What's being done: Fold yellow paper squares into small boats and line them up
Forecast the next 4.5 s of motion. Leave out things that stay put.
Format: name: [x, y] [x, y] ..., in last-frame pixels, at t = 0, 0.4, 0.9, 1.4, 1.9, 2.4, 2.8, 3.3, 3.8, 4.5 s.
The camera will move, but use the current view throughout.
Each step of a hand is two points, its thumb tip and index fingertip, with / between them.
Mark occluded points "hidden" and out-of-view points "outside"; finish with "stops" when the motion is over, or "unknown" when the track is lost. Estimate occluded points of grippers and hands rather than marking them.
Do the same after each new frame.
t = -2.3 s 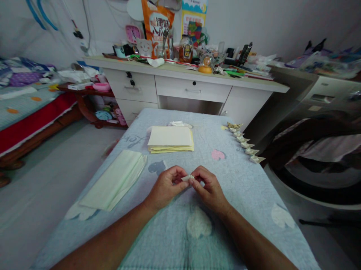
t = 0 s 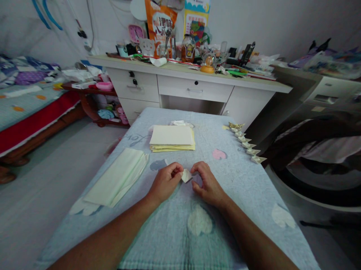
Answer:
left hand: [182, 173]/[183, 175] [182, 177]/[184, 179] [181, 183]/[184, 183] [183, 181]/[185, 184] [181, 181]/[184, 183] [181, 180]/[183, 184] [181, 179]/[182, 182] [179, 179]/[180, 181] stops
right hand: [196, 183]/[192, 175] [188, 184]/[186, 178] [185, 184]/[184, 180] [186, 184]/[184, 180] [186, 184]/[185, 183] [186, 184]/[183, 183] [186, 181]/[184, 184] [186, 180]/[185, 183] [184, 180]/[183, 182] [185, 177]/[184, 179]

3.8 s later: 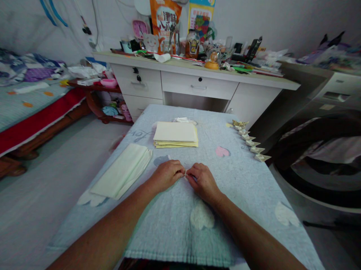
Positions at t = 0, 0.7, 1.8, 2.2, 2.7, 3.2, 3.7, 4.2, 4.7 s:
left hand: [183, 174]/[183, 178] [182, 174]/[182, 176] [183, 173]/[182, 176] [183, 172]/[182, 175] [184, 172]/[182, 169] [184, 172]/[182, 171] [185, 172]/[183, 171] stops
right hand: [187, 176]/[186, 178] [188, 173]/[187, 175] [191, 174]/[192, 176] [191, 173]/[192, 175] [190, 173]/[193, 175] [189, 173]/[192, 164] [189, 171]/[193, 162] [194, 172]/[194, 164] [189, 176]/[190, 170]

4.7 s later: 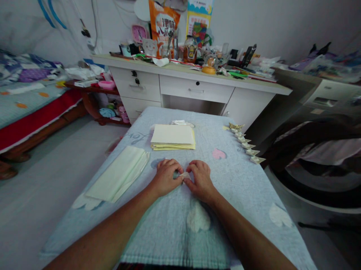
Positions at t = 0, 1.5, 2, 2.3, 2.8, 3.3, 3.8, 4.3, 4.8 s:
left hand: [182, 176]/[182, 175] [185, 176]/[186, 168] [188, 176]/[187, 178] [188, 175]/[186, 178] [187, 175]/[186, 178] [186, 173]/[185, 176] [188, 175]/[185, 175] [187, 175]/[189, 171] [189, 174]/[185, 175]
right hand: [185, 179]/[187, 172] [188, 175]/[190, 174] [188, 175]/[191, 174] [188, 175]/[191, 174] [188, 175]/[190, 173] [189, 174]/[190, 177] stops

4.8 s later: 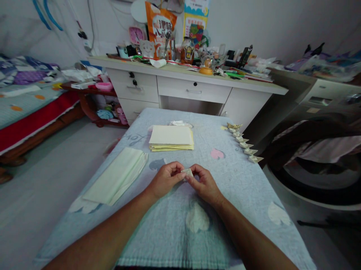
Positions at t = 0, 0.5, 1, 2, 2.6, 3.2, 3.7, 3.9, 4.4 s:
small folded pale yellow paper boat: [187, 173] [186, 173] [186, 172] [186, 179] [186, 180] [186, 179] [186, 176] stops
left hand: [187, 175]/[183, 175] [185, 173]/[183, 172] [184, 176]/[185, 169] [181, 181]/[184, 181] [186, 182]/[185, 182] [184, 180]/[184, 182] [184, 177]/[183, 180] stops

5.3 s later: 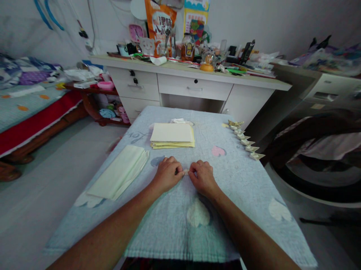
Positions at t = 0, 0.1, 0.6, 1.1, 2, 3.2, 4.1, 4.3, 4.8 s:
left hand: [184, 172]/[180, 174] [183, 172]/[181, 173] [184, 173]/[182, 172] [185, 176]/[184, 175] [186, 175]/[189, 168] [191, 176]/[192, 173] [189, 172]/[189, 170] stops

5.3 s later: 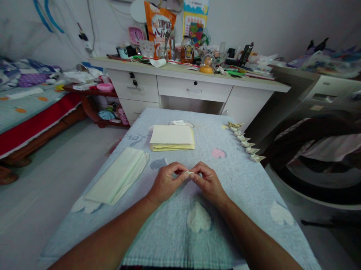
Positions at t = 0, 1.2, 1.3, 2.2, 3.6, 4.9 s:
left hand: [189, 174]/[188, 175] [187, 175]/[186, 178] [186, 175]/[185, 177] [185, 175]/[186, 176] [182, 164]/[182, 167] [184, 166]/[182, 169]
right hand: [190, 174]/[190, 177] [188, 175]/[189, 178] [188, 174]/[189, 177] [189, 175]/[189, 175] [199, 167]/[199, 168] [194, 171]/[195, 173]

